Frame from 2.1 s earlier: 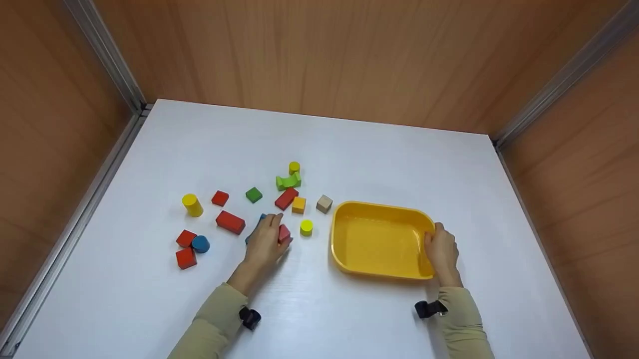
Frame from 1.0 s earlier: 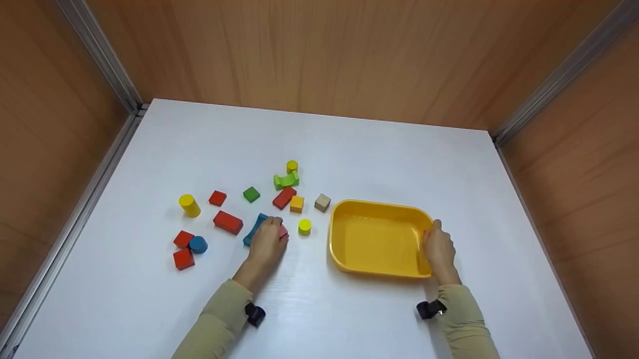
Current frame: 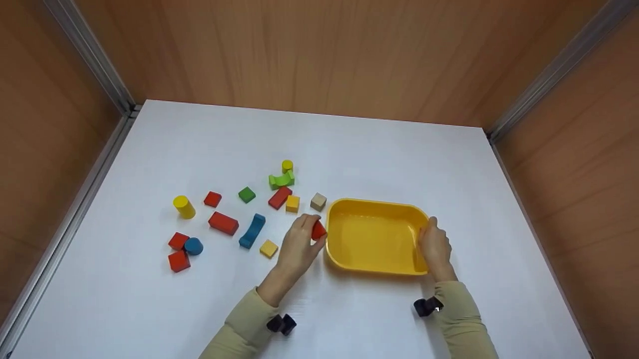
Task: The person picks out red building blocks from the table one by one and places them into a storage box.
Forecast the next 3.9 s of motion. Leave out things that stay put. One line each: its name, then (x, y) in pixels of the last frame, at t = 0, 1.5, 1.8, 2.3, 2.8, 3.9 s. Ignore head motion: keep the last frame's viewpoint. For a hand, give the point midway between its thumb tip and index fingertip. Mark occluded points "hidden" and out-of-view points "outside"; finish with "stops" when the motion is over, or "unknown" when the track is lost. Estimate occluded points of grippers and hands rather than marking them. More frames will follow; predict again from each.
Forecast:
red cube: (318, 230) hidden hidden hidden hidden (345, 251)
left hand: (319, 229) (347, 250) (347, 251) (348, 249) (353, 236) (290, 209)

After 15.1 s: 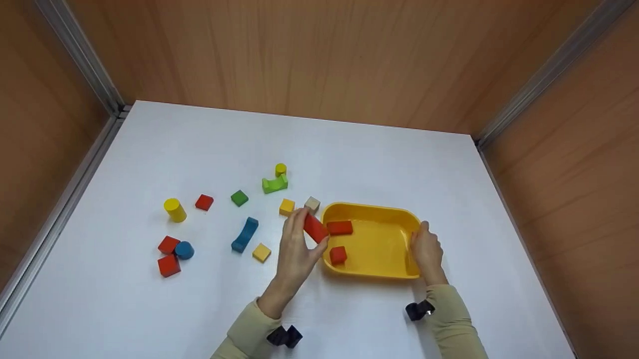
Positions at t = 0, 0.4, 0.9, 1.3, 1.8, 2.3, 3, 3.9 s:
thick red rectangular block: (316, 228) (345, 237) (356, 240) (359, 245) (360, 248) (359, 251) hidden (351, 248)
left hand: (315, 223) (344, 231) (357, 237) (357, 240) (355, 244) (353, 248) (356, 241) (319, 237)

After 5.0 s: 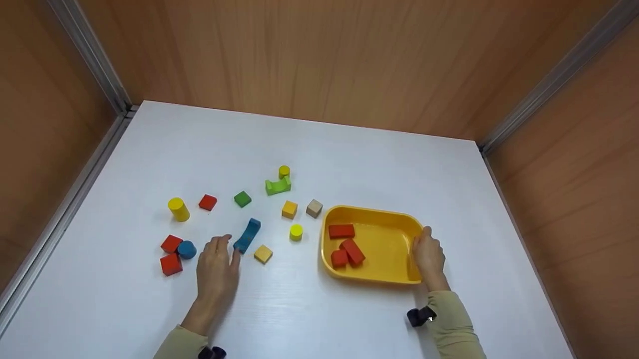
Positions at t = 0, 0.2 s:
left hand: (231, 245) (215, 245)

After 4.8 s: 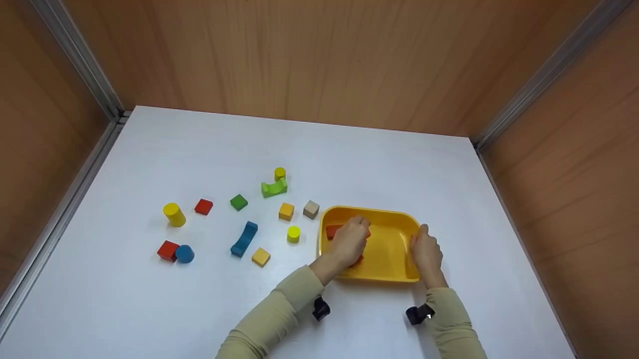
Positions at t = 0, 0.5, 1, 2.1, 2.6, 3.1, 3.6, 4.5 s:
left hand: (361, 232) (365, 237) (363, 242) (365, 240) (364, 235) (343, 234) (309, 239) (236, 249)

